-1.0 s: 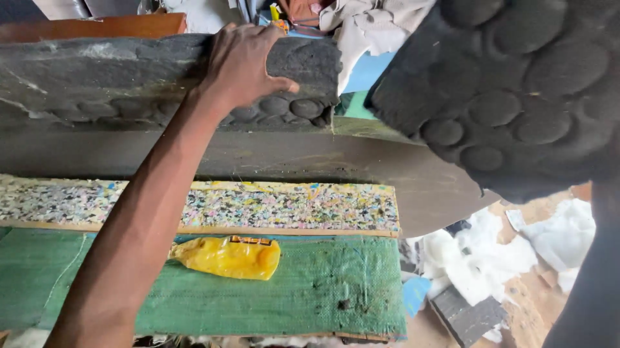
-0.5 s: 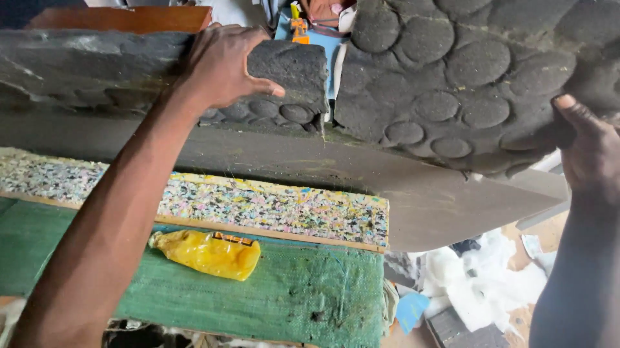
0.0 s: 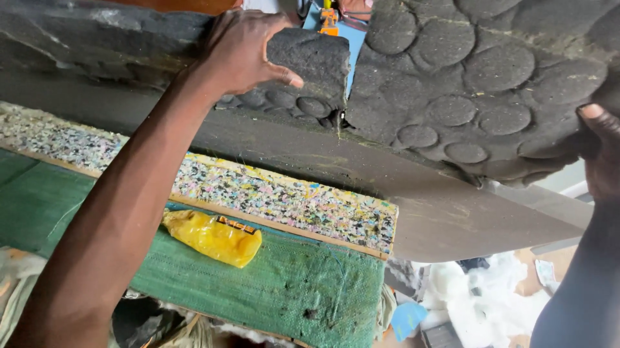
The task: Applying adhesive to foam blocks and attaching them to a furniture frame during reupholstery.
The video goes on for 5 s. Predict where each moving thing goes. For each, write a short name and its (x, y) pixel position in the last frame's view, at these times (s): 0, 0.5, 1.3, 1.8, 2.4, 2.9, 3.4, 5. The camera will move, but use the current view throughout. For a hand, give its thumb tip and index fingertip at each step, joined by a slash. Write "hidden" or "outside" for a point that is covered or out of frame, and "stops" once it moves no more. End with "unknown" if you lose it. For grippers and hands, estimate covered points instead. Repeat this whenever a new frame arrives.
dark grey foam piece with circular imprints: (494, 77) (486, 83) (480, 77) (493, 86) (474, 82) (486, 77) (469, 82) (495, 91)
left hand: (303, 86)/(295, 24) (303, 82)/(298, 19) (312, 79)/(299, 17) (308, 74)/(298, 12) (311, 81)/(299, 16) (316, 91)/(323, 34) (323, 86)/(318, 46) (322, 81)/(293, 65)
right hand: (586, 108)/(586, 75) (583, 108)/(581, 78) (554, 125)/(569, 85) (543, 129)/(534, 135) (517, 120)/(517, 91) (530, 130)/(517, 143) (501, 122)/(511, 105) (523, 132)/(561, 98)

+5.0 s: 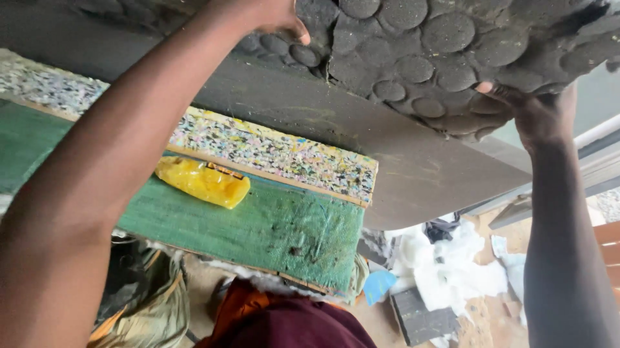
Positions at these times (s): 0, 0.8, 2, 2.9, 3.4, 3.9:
dark grey foam piece with circular imprints: (460, 46) (455, 48) (454, 57) (446, 58) (342, 73) hidden
left hand: (310, 40)/(284, 21) (310, 48)/(290, 20) (302, 54)/(280, 22) (297, 67)/outside (148, 235)/(110, 220) (54, 256)/(31, 251)
right hand: (480, 89)/(510, 61) (472, 83)/(484, 81) (483, 98)/(502, 85) (477, 112)/(528, 94) unknown

